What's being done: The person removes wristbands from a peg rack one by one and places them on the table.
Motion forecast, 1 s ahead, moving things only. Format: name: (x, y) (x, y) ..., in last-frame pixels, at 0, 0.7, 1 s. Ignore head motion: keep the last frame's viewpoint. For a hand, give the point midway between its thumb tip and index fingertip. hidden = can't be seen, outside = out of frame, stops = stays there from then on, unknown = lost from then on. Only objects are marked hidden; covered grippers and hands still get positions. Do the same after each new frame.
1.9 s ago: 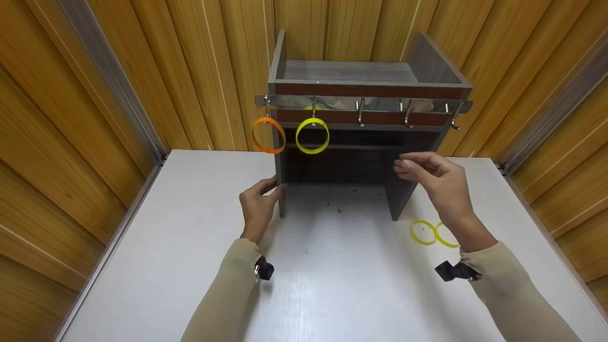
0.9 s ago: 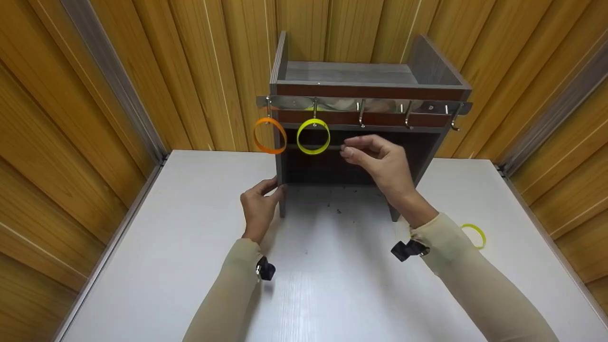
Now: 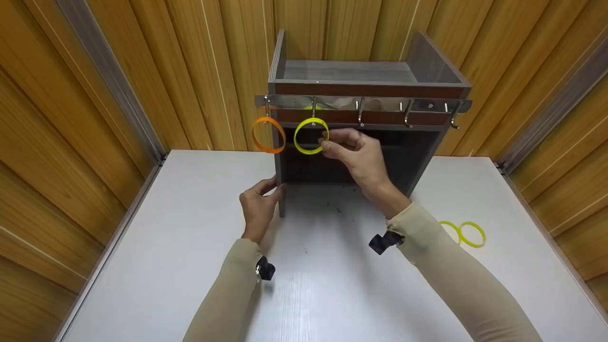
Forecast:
right hand: (329, 144) (334, 140) (341, 142)

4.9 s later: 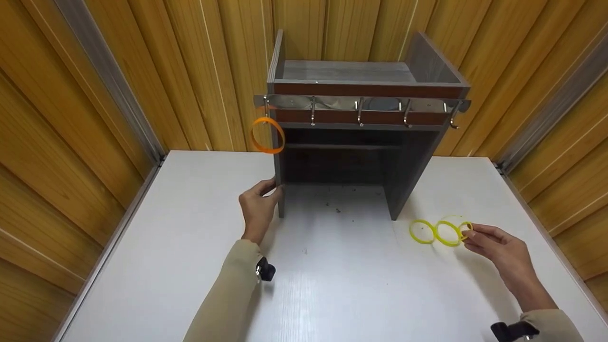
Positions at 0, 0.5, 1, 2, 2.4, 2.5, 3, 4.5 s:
yellow wristband: (455, 228) (462, 242) (475, 252) (486, 259) (487, 260) (487, 260) (487, 260) hidden
right hand: (475, 234) (483, 246) (495, 255) (503, 264) (504, 261) (504, 258) (498, 232) (400, 185)

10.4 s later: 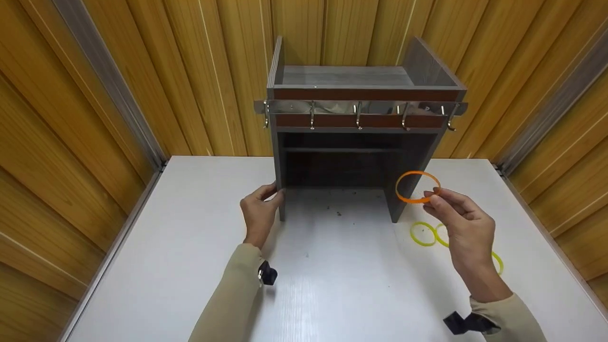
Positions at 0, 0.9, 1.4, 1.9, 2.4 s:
orange wristband: (418, 187) (459, 221) (462, 242) (460, 254) (460, 260)
right hand: (439, 200) (479, 233) (484, 250) (481, 261) (481, 268)

